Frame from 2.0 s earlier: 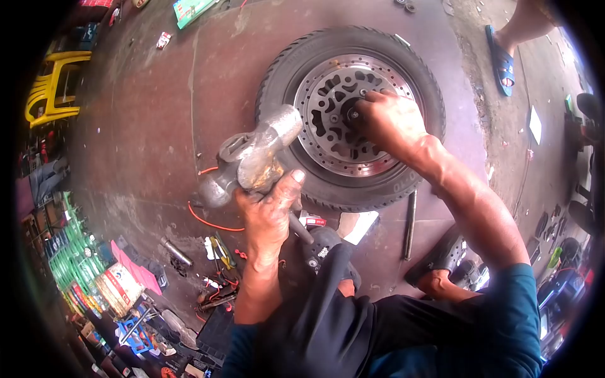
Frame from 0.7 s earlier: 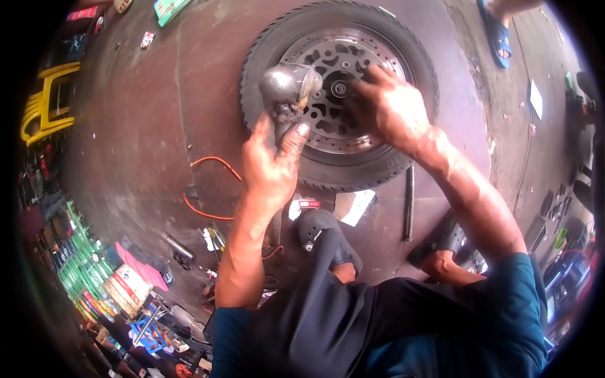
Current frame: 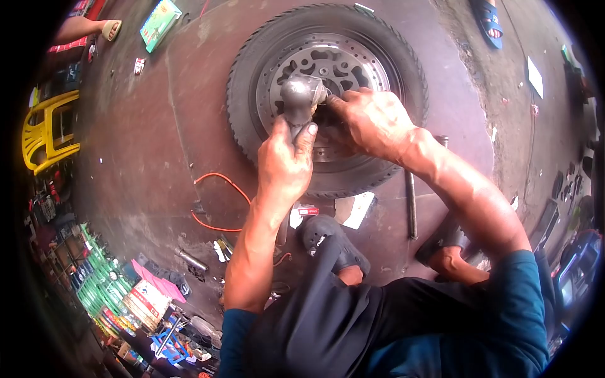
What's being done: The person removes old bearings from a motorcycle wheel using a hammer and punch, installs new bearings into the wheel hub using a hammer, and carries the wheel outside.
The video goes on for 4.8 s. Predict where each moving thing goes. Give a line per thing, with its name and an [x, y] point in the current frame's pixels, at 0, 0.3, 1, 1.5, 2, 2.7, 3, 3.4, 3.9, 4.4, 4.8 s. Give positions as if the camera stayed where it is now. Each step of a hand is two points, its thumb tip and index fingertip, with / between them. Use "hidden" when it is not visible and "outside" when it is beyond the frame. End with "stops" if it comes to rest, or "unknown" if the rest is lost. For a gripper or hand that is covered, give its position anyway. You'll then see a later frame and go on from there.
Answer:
ball-peen hammer: [299, 118] [298, 114] [303, 114] [310, 111] [306, 119] [310, 113] [247, 160] [243, 171] [243, 168] [256, 149] [255, 147]
large steel socket: [441, 143] [441, 143] [441, 143] [441, 143] [441, 143] [444, 147] [406, 75] [322, 81] [318, 92] stops
left hand: [313, 124]/[302, 117] [313, 122]/[302, 115] [317, 123]/[302, 114] [321, 121]/[304, 114] [320, 126]/[302, 118] [321, 127]/[305, 116] [266, 157]/[260, 157] [260, 170]/[256, 169] [263, 166]/[255, 155] [279, 157]/[267, 136] [280, 156]/[268, 136]
right hand: [336, 126]/[344, 110] [357, 112]/[361, 95] [403, 96]/[417, 70] [407, 97]/[414, 71] [403, 100]/[429, 73] [434, 147]/[451, 135] [405, 85]/[401, 65] [318, 95]/[319, 61] [317, 105]/[313, 73] stops

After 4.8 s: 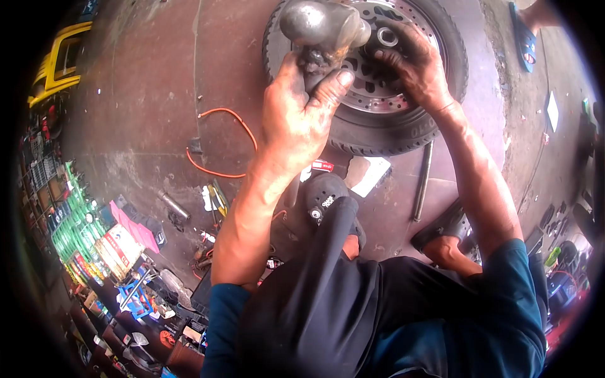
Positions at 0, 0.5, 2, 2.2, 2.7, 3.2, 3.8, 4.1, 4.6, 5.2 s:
ball-peen hammer: [319, 60] [331, 57] [332, 32] [339, 34] outside [315, 14] [339, 25] [342, 29] outside [327, 20]
large steel socket: [385, 40] [386, 39] [390, 39] [388, 39] [393, 38] [400, 32] [388, 37] [387, 38] [388, 37] [406, 28]
left hand: [349, 74]/[333, 56] [359, 74]/[341, 58] [366, 51]/[345, 29] [370, 54]/[347, 33] [410, 16]/outside [352, 31]/[333, 12] [370, 47]/[347, 33] [371, 51]/[350, 36] outside [367, 38]/[344, 10]
right hand: [378, 52]/[379, 23] [377, 53]/[379, 23] [377, 54]/[381, 27] [376, 55]/[381, 30] [379, 55]/[381, 29] [385, 47]/[391, 21] [377, 55]/[381, 28] [377, 54]/[380, 29] [379, 54]/[383, 27] [391, 45]/[395, 22]

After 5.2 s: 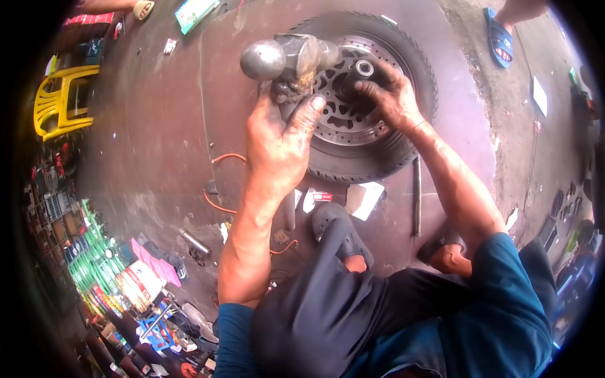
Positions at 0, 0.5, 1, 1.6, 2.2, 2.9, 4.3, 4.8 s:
ball-peen hammer: [291, 90] [289, 95] [310, 97] [168, 19] [266, 121] [279, 128] [285, 120] [308, 97]
large steel socket: [361, 72] [352, 81] [348, 83] [347, 83] [404, 59] [358, 74] [349, 82] [346, 83]
left hand: [319, 99]/[303, 77] [314, 105]/[299, 87] [331, 109]/[320, 92] [290, 38]/[271, 23] [293, 112]/[283, 112] [299, 123]/[293, 125] [301, 116]/[295, 121] [328, 103]/[313, 101]
right hand: [356, 86]/[359, 63] [351, 93]/[351, 67] [348, 96]/[347, 73] [352, 100]/[351, 76] [407, 61]/[406, 49] [359, 85]/[360, 64] [375, 114]/[387, 90] [353, 96]/[357, 76]

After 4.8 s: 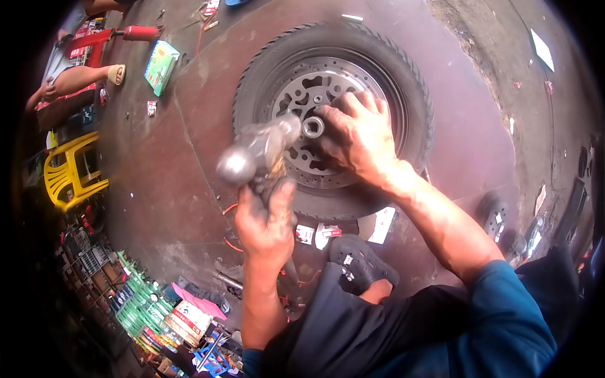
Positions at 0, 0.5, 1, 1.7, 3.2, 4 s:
ball-peen hammer: [266, 175] [291, 167] [288, 164] [288, 161] [252, 209] hidden
large steel socket: [313, 127] hidden hidden hidden [468, 123] [457, 135]
left hand: [287, 178]/[275, 172] [315, 175]/[289, 151] [313, 166]/[288, 148] [302, 167]/[283, 155] [260, 206]/[250, 206] [276, 190]/[250, 184]
right hand: [326, 138]/[324, 113] [327, 141]/[323, 113] [332, 136]/[330, 108] [330, 139]/[325, 109] [452, 119]/[469, 119] [448, 19]/[450, 11]

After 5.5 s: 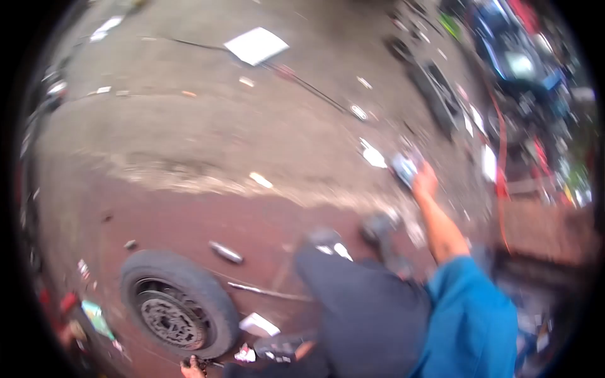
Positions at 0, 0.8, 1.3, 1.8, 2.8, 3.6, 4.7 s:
motorcycle wheel with brake disc: [180, 307] [180, 307] [172, 315] [109, 335] [138, 333] [177, 304] [177, 304]
left hand: [193, 359]/[189, 358] [203, 357]/[206, 348] [190, 372]/[189, 365] unknown
right hand: [421, 169]/[421, 164] [237, 199]/[229, 177] [191, 284]/[202, 272] [99, 337]/[98, 321] [158, 250]/[157, 244] [173, 328]/[162, 328] [169, 318]/[171, 319]

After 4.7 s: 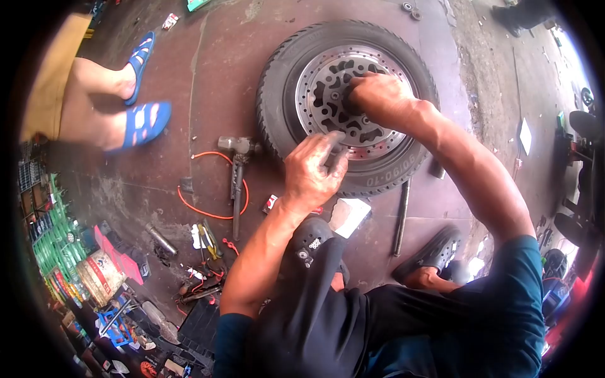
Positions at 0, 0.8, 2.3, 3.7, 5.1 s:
ball-peen hammer: [238, 168] [238, 168] [238, 168] [246, 165] [550, 84]
large steel socket: [438, 170] [438, 170] hidden [451, 164] [459, 162]
left hand: [342, 153]/[341, 136] [357, 138]/[354, 112] [288, 102]/[252, 89] [244, 173]/[228, 163] [416, 54]/[404, 41]
right hand: [365, 104]/[355, 104] [367, 101]/[363, 98] [356, 99]/[369, 47] [446, 153]/[450, 151] [395, 144]/[418, 133]

